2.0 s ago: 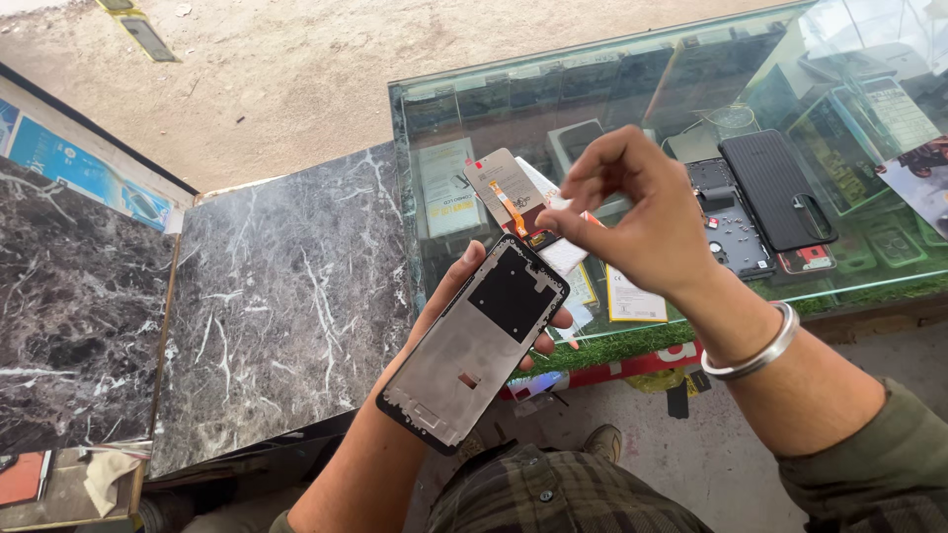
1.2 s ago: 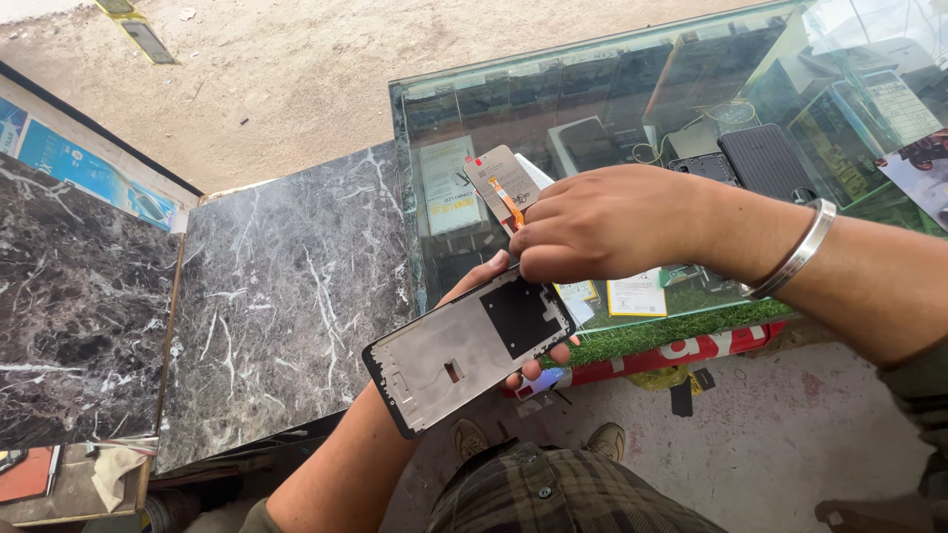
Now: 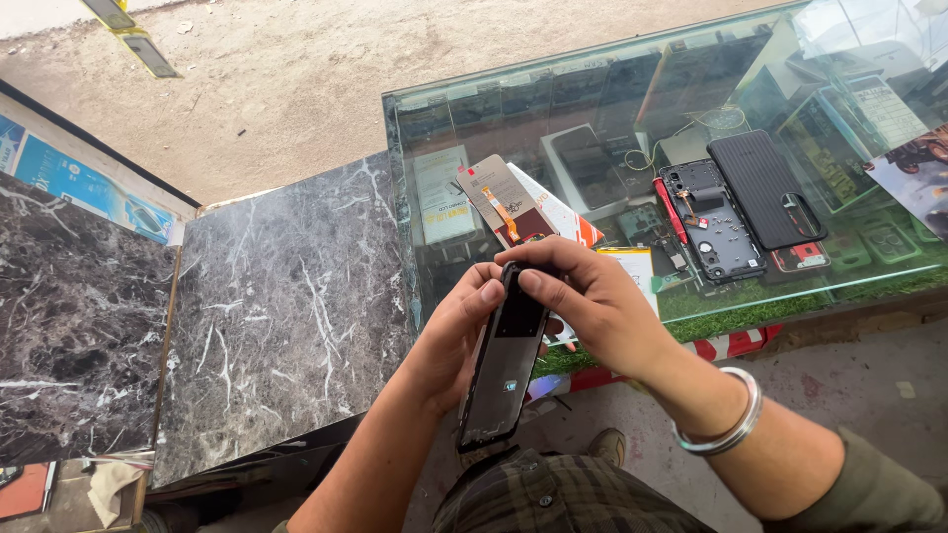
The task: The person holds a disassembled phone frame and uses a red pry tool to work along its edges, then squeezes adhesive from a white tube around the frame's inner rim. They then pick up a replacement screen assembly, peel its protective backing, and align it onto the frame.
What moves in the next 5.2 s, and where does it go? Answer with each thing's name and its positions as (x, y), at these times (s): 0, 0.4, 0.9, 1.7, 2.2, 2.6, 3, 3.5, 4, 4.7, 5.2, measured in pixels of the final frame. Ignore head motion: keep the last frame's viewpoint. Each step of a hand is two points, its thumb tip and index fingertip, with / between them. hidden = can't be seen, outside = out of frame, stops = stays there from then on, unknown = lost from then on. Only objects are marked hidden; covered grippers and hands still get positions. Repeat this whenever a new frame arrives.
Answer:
black and silver phone frame: (502, 358) (503, 361) (505, 367) (465, 325) (472, 324) (475, 322) (480, 323) (481, 326) (484, 327) (486, 334) (484, 336)
red pry tool: (671, 212) (671, 212) (671, 212) (665, 205) (655, 197) (670, 152) (550, 241) (546, 293) (534, 289) stops
left hand: (490, 283)/(513, 274) (495, 294)/(500, 279) (501, 300)/(490, 287) (423, 253)/(476, 230) (432, 247)/(486, 236) (436, 244)/(492, 228) (440, 241)/(496, 230) (451, 250)/(495, 232) (454, 257)/(496, 240) (461, 261)/(503, 243) (463, 261)/(505, 243)
right hand: (529, 279)/(505, 266) (531, 273)/(507, 277) (533, 266)/(516, 281) (660, 209)/(670, 207) (648, 201)/(659, 196) (674, 142)/(662, 157) (520, 255)/(510, 234) (510, 288)/(512, 275) (500, 281)/(502, 262) stops

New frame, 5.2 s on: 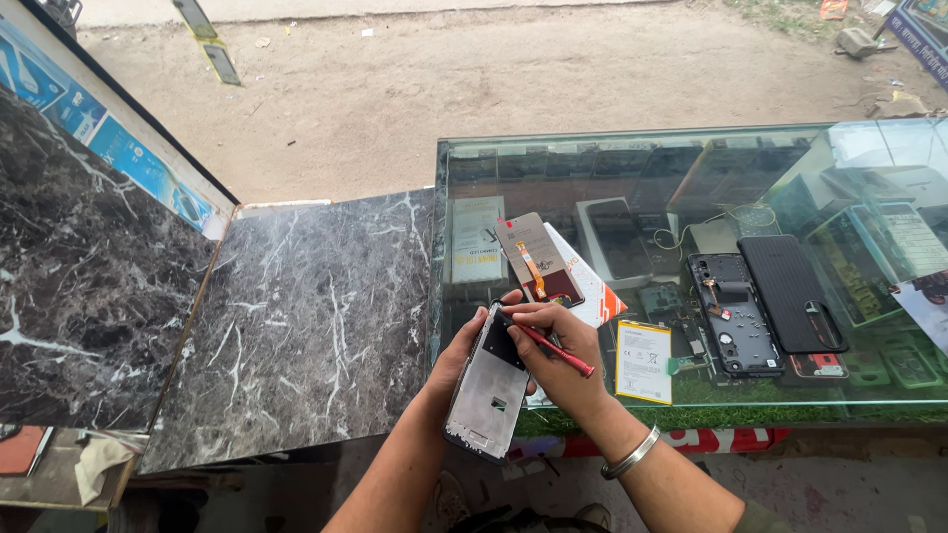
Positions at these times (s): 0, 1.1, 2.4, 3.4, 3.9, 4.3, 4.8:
left hand: (482, 306)/(525, 296) (484, 311)/(529, 307) (482, 311)/(528, 321) (490, 309)/(537, 332) (485, 307)/(531, 327) stops

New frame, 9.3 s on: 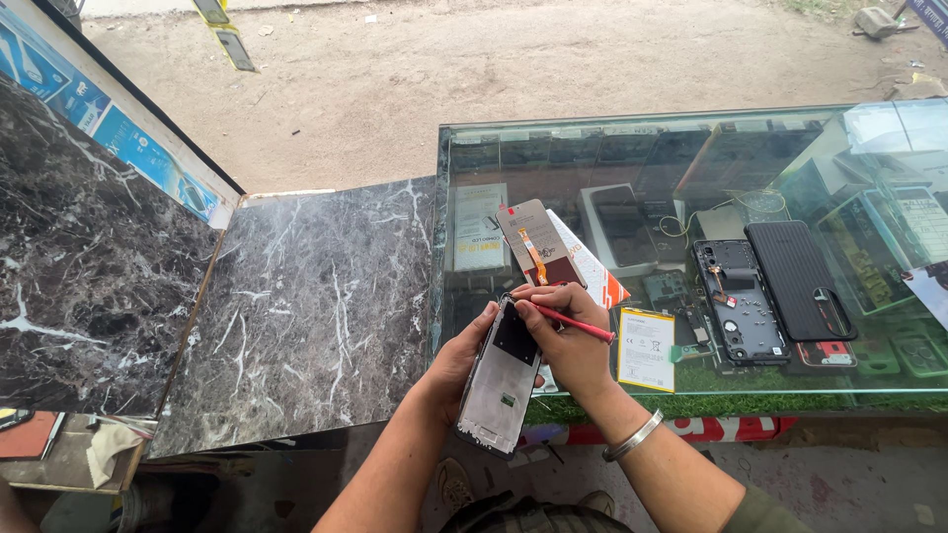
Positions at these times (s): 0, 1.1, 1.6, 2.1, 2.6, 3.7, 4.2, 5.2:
black and silver phone frame: (501, 378) (500, 381) (503, 379) (500, 377) (497, 379) (496, 378) (496, 380) (483, 367)
left hand: (486, 306)/(530, 309) (490, 307)/(536, 325) (492, 306)/(539, 319) (485, 306)/(533, 321) (483, 304)/(531, 318) (479, 308)/(528, 327) (480, 306)/(529, 327) (467, 294)/(510, 278)

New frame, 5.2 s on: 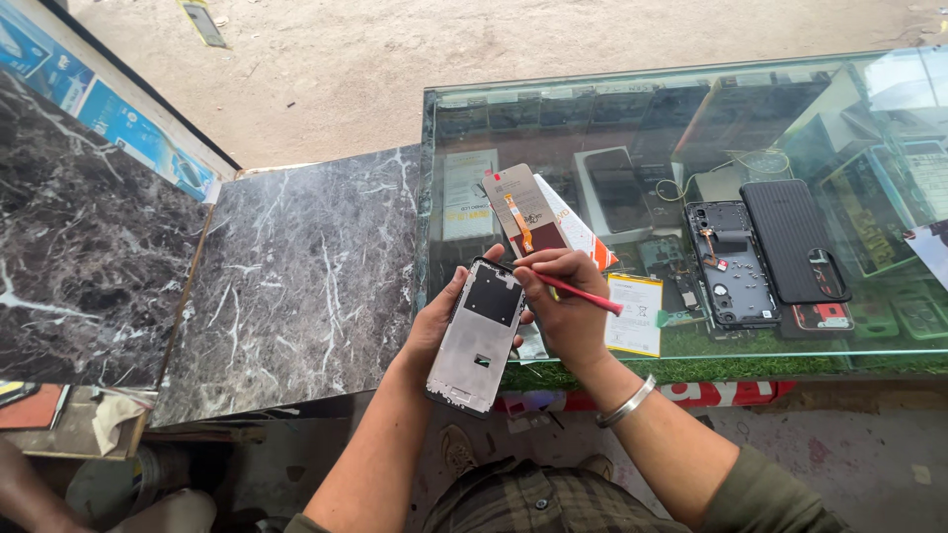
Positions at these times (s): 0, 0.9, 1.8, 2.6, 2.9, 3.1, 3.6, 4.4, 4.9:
black and silver phone frame: (477, 336) (450, 304) (473, 303) (483, 283) (484, 284) (479, 289) (463, 297) (495, 289) (488, 285)
red pry tool: (573, 290) (673, 247) (662, 248) stops
white adhesive tube: hidden (521, 323) (521, 323) (526, 313) (527, 307) (527, 297) (619, 482) (684, 357) (690, 270)
small white tube cap: hidden hidden hidden hidden hidden hidden (587, 453) (640, 319) (646, 240)
left hand: (459, 264)/(503, 247) (402, 247)/(470, 243) (425, 245)/(488, 243) (434, 231)/(487, 210) (437, 241)/(476, 212) (428, 248)/(462, 218) (409, 261)/(442, 226) (444, 252)/(474, 214) (440, 249)/(470, 211)
right hand: (519, 273)/(537, 266) (657, 264)/(667, 234) (662, 352)/(649, 335) (516, 285)/(531, 261) (520, 293)/(519, 259) (513, 290)/(525, 262) (601, 400)/(563, 423) (664, 347)/(664, 324) (664, 254)/(680, 238)

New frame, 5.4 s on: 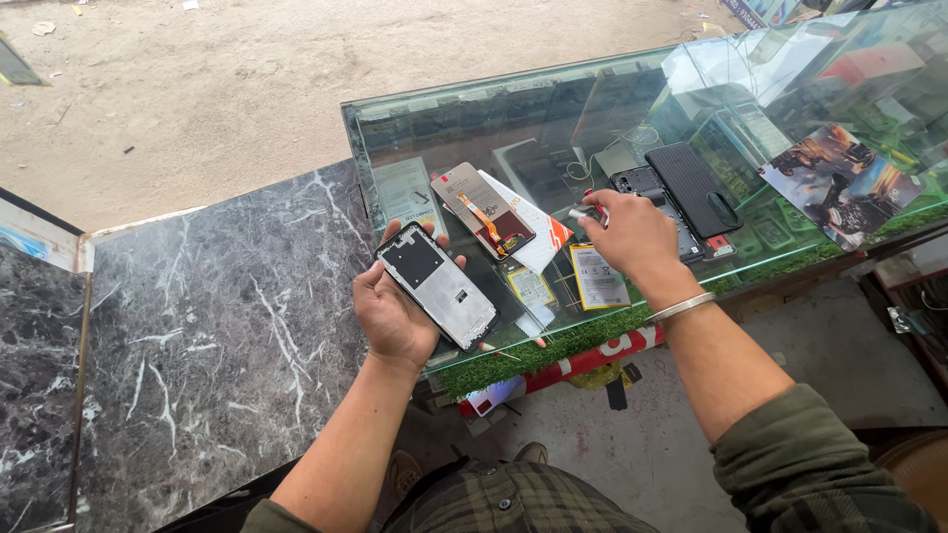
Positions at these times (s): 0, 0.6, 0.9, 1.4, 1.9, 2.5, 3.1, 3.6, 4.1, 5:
black and silver phone frame: (437, 286) (439, 286) (438, 287) (437, 285) (436, 285) (449, 280) (460, 288) stops
white adhesive tube: (603, 221) (646, 252) (635, 273) hidden hidden (631, 314) (521, 295) (469, 282) (465, 280) (461, 284)
left hand: (383, 263)/(400, 219) (381, 267)/(401, 219) (381, 269)/(401, 220) (380, 267)/(400, 218) (379, 268)/(398, 218) (388, 270)/(408, 219) (376, 254)/(421, 229) (370, 252)/(429, 221) (392, 249)/(433, 214) (397, 251)/(434, 214)
right hand: (580, 221)/(587, 203) (636, 237)/(638, 187) (620, 263)/(640, 215) (667, 512)/(622, 472) outside (639, 290)/(605, 286) (532, 314)/(539, 295) (485, 295)/(489, 277) (480, 295)/(482, 278) (476, 296)/(480, 283)

